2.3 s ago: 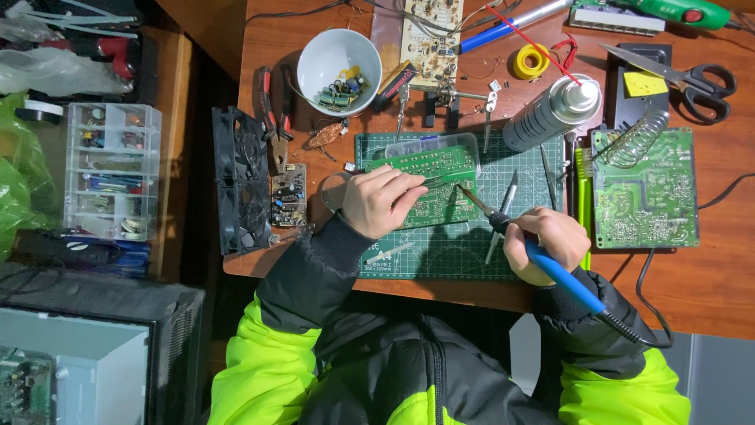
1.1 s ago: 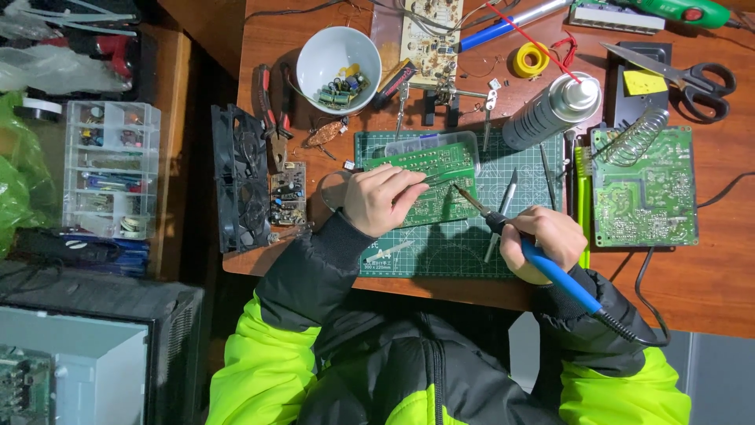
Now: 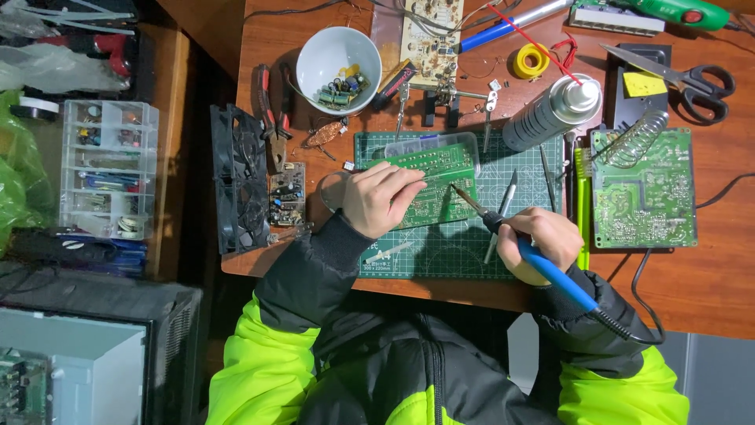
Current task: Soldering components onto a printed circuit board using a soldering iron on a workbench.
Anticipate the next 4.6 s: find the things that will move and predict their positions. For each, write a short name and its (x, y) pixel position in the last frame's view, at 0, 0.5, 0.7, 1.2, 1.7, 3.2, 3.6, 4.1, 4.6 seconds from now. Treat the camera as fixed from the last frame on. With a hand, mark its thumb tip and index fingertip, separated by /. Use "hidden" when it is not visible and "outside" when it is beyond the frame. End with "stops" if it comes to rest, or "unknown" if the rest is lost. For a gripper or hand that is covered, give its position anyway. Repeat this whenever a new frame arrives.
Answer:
blue soldering iron: (538, 260) (540, 260) (539, 260) (542, 261) (540, 262) (550, 270) (565, 265) (565, 260) (568, 241)
left hand: (423, 180)/(426, 179) (419, 179)/(418, 176) (422, 182)/(423, 177) (424, 184)/(424, 178) (421, 185)/(423, 178) (413, 183)/(411, 176) (411, 184)/(402, 181) (421, 188)/(412, 184) (413, 192)/(406, 190)
right hand: (506, 224)/(505, 231) (509, 222)/(506, 229) (508, 220)/(504, 229) (511, 225)/(510, 233) (509, 225)/(509, 233) (519, 229)/(515, 243) (537, 223)/(536, 243) (536, 217)/(535, 227) (525, 212)/(538, 202)

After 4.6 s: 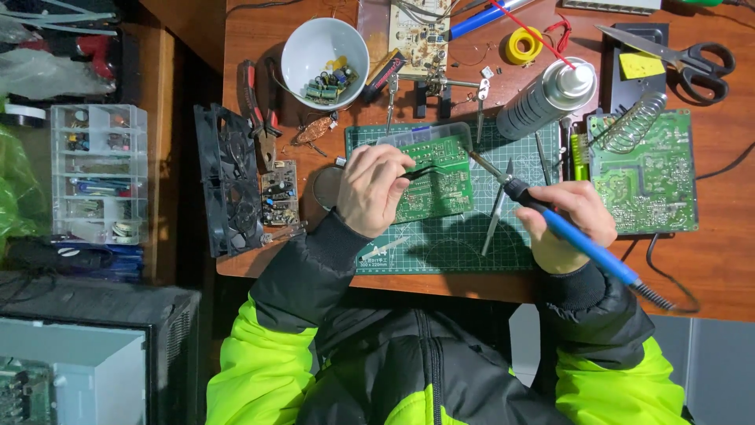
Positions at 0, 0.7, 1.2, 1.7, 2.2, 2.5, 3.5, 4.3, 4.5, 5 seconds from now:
blue soldering iron: (565, 230) (551, 233) (551, 251) (544, 250) (543, 251) (557, 247) (547, 251) (549, 249) (548, 248) (553, 244)
right hand: (520, 202)/(534, 191) (519, 196)/(511, 198) (516, 214)/(514, 220) (509, 213)/(511, 219) (509, 213)/(510, 223) (528, 209)/(523, 219) (515, 214)/(513, 222) (520, 213)/(517, 221) (520, 209)/(516, 219) (523, 204)/(516, 216)

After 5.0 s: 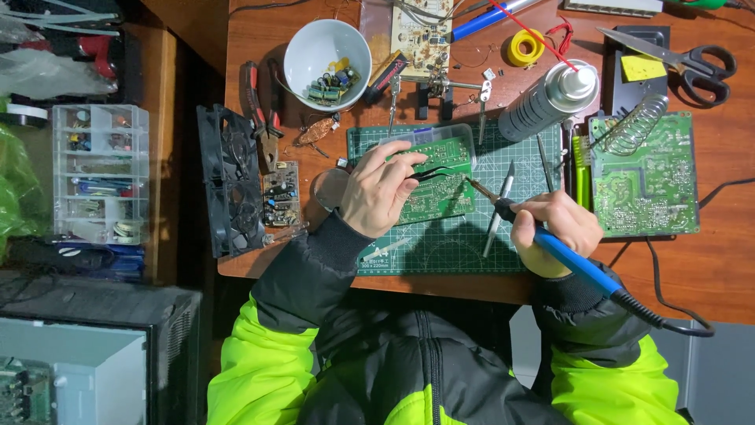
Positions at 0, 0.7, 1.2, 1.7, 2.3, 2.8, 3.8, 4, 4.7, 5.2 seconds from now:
right hand: (525, 205)/(517, 217) (537, 201)/(527, 212) (534, 199)/(526, 210) (534, 199)/(523, 209) (532, 199)/(519, 207) (541, 200)/(530, 212) (532, 204)/(523, 217) (530, 204)/(522, 217) (527, 205)/(552, 218) (529, 204)/(564, 227)

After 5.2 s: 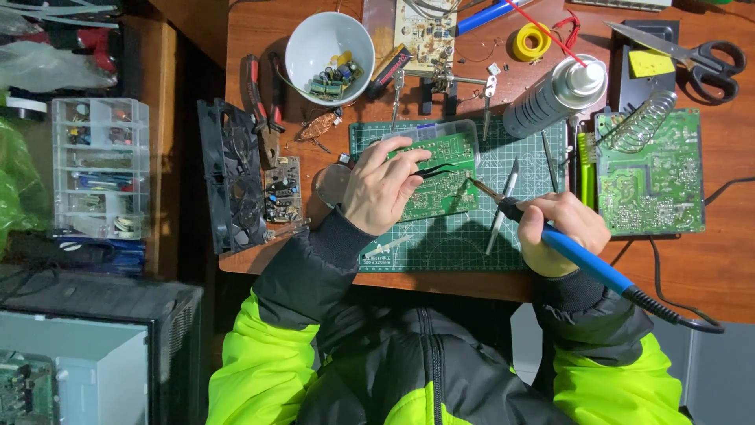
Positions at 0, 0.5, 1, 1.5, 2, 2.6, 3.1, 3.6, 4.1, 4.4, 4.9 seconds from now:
right hand: (533, 202)/(570, 225) (537, 204)/(568, 221) (535, 206)/(574, 231) (533, 204)/(573, 230) (535, 205)/(574, 230) (533, 205)/(569, 231) (534, 204)/(559, 220) (532, 203)/(567, 225) (533, 203)/(555, 215) (535, 206)/(523, 210) (541, 205)/(533, 220)

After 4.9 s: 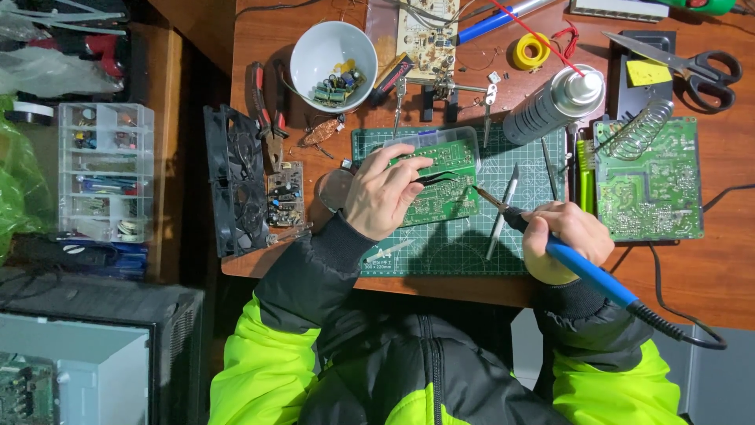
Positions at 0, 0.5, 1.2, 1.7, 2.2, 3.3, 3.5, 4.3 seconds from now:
blue soldering iron: (565, 254) (556, 249) (560, 252) (558, 251) (576, 258) (569, 273) (572, 274) (575, 267)
black curved tweezers: (425, 179) (424, 180) (423, 180) (425, 180) (418, 180) (432, 225) (437, 239) (453, 238)
left hand: (420, 189)/(411, 189) (420, 188)/(410, 188) (419, 187)/(409, 188) (420, 188)/(409, 189) (414, 189)/(405, 191) (437, 241)/(433, 237) (450, 244)/(445, 238) (448, 244)/(445, 237)
right hand: (540, 211)/(532, 226) (532, 208)/(552, 219) (533, 210)/(522, 221) (533, 209)/(523, 220) (555, 223)/(541, 226) (542, 242)/(528, 239) (544, 243)/(530, 240) (548, 234)/(534, 233)

